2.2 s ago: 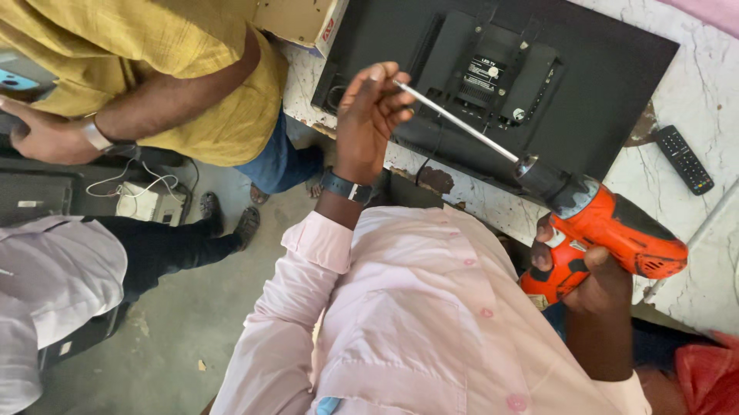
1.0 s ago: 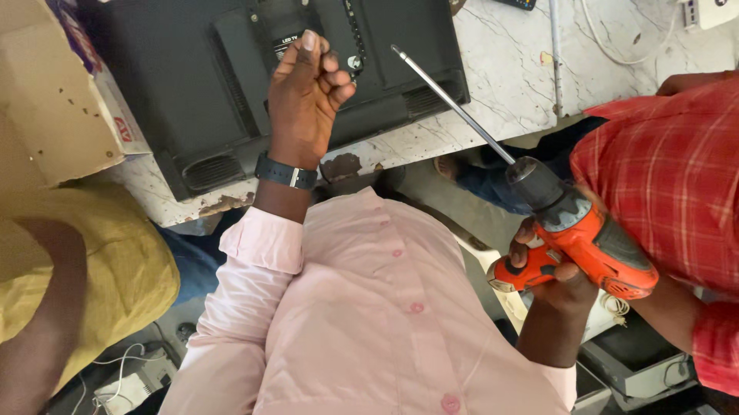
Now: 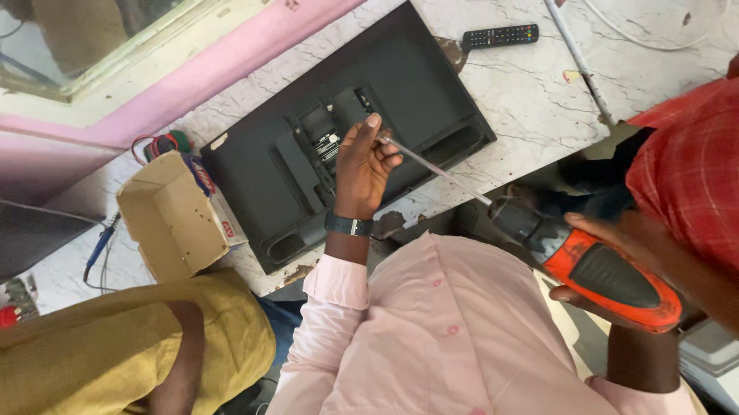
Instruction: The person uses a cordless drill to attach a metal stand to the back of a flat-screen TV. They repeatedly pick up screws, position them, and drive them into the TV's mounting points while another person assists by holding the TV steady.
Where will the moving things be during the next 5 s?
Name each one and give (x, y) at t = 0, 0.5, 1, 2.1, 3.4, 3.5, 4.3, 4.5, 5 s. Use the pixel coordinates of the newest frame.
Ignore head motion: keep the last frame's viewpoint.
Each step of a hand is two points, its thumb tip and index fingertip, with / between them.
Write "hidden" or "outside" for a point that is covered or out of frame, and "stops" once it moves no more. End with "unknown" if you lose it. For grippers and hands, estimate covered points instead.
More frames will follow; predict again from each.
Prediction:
orange cordless drill: (581, 261) (581, 260) (557, 278) (582, 197) (524, 153) (529, 138) (524, 142) (537, 140) (533, 135)
left hand: (370, 118)/(375, 128) (376, 112)/(382, 122) (392, 116)/(396, 129) (417, 163)/(424, 173) (414, 165)/(418, 177) (414, 164)/(418, 176) (416, 165)/(421, 172) (376, 153)/(387, 153) (170, 227)/(181, 229)
right hand: (551, 289)/(575, 234) (552, 290)/(579, 220) (542, 305)/(555, 239) (551, 226)/(575, 175) (524, 180)/(511, 134) (516, 169)/(519, 125) (514, 175)/(516, 141) (526, 174)/(513, 144) (518, 163)/(516, 144)

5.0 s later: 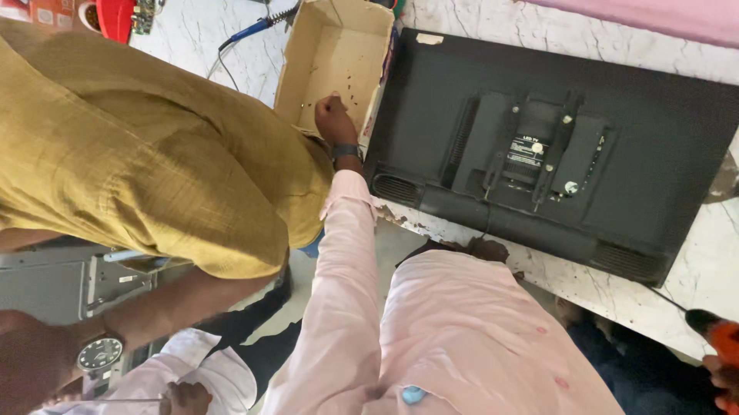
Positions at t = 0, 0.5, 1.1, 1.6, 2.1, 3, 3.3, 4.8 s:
orange cordless drill: (723, 338) outside outside outside outside outside outside outside
left hand: (335, 83)/(340, 92) (353, 94)/(341, 100) (309, 88)/(326, 76) (462, 171)/(457, 168) (541, 216)/(539, 211) (532, 185)/(542, 196) (527, 169)/(535, 182) (523, 178)/(547, 180)
right hand: (677, 342)/(689, 322) (694, 352)/(706, 335) (722, 372)/outside outside (731, 377)/outside outside outside/(672, 392) outside/(678, 385)

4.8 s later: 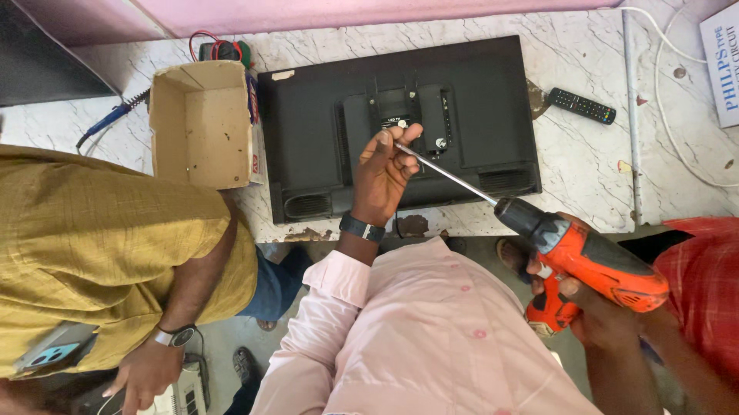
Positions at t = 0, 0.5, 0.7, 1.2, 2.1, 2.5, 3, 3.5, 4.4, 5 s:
orange cordless drill: (580, 254) (569, 259) (576, 268) (517, 247) (494, 215) (495, 207) (493, 214) (494, 214) (484, 212) (488, 225)
small screw: (394, 142) (409, 144) (447, 181) hidden hidden hidden hidden hidden hidden hidden
left hand: (381, 137)/(400, 132) (405, 159)/(425, 160) (393, 175)/(398, 186) (387, 175)/(388, 187) (386, 175)/(387, 188) (385, 176)/(386, 188) (385, 176)/(385, 187) (384, 176)/(385, 187) (274, 136)/(284, 144) (215, 142)/(220, 151)
right hand: (566, 288)/(555, 235) (546, 289)/(547, 249) (549, 298)/(554, 268) (493, 270)/(515, 229) (476, 243)/(492, 198) (478, 234)/(495, 223) (476, 242)/(491, 204) (477, 242)/(489, 202) (470, 237)/(478, 195) (465, 242)/(487, 209)

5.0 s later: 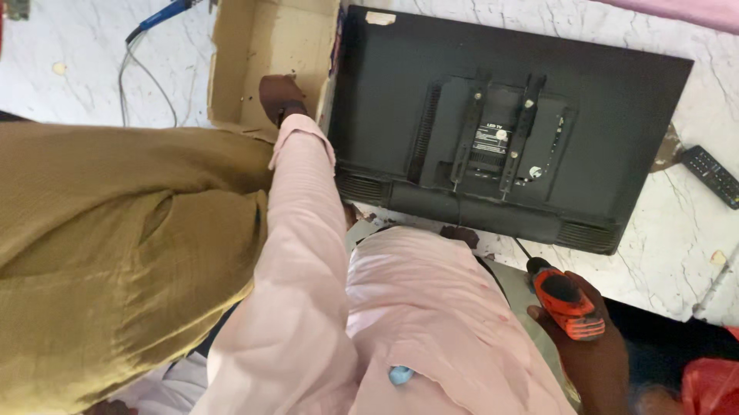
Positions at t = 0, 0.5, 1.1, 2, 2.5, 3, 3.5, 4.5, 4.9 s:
orange cordless drill: (563, 300) (566, 307) (611, 327) (569, 337) (555, 353) (552, 368) (597, 339) (706, 262) (590, 270)
left hand: (279, 72)/(282, 83) (287, 65)/(287, 71) (277, 72)/(279, 61) (367, 250)/(362, 243) (377, 228)/(380, 217) (399, 215)/(398, 201) (407, 210)/(405, 186) (430, 239)/(424, 223) (384, 236)/(384, 241)
right hand: (531, 308)/(569, 278) (529, 314)/(569, 285) (583, 350)/(600, 304) (556, 370)/(546, 313) (524, 373)/(530, 315) (528, 359)/(543, 301) (574, 335)/(581, 273) (687, 293)/(684, 246) (604, 289)/(578, 265)

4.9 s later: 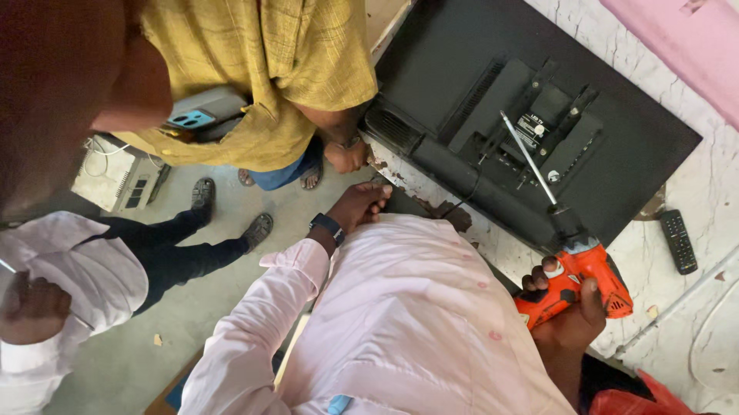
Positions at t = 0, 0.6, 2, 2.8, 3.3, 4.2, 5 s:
orange cordless drill: (587, 267) (558, 292) outside (577, 198) (565, 195) (600, 293) (626, 290)
left hand: (388, 190)/(385, 196) (386, 179)/(389, 177) (359, 23)/(360, 25) (345, 35)/(341, 38) (332, 37)/(324, 40) (429, 66)/(435, 74) (492, 129)/(491, 126)
right hand: (596, 285)/(574, 262) (556, 309)/(544, 283) (400, 35)/outside (555, 199)/(575, 190) (541, 196)/(570, 183) (574, 294)/(628, 283) (605, 302)/(645, 277)

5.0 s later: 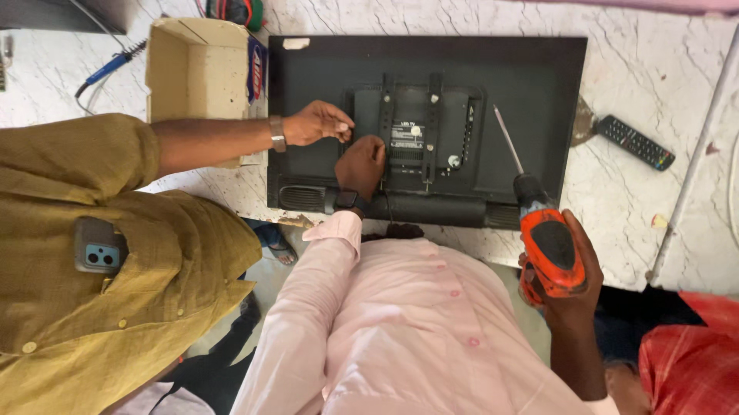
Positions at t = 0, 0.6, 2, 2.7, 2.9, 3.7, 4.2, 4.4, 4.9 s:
orange cordless drill: (548, 240) (543, 240) (530, 217) (515, 220) (525, 227) (545, 255) (539, 250) (536, 248) (530, 246)
left hand: (382, 147)/(380, 144) (382, 154)/(382, 145) (201, 118)/(208, 116) (221, 122)/(220, 115) (256, 133)/(260, 132) (384, 141)/(387, 139) stops
right hand: (529, 264)/(565, 216) (524, 260)/(560, 216) (498, 245)/(533, 206) (481, 252)/(530, 192) (492, 261)/(538, 202) (514, 285)/(559, 230) (511, 280)/(553, 225) (508, 276)/(549, 221) (503, 275)/(542, 219)

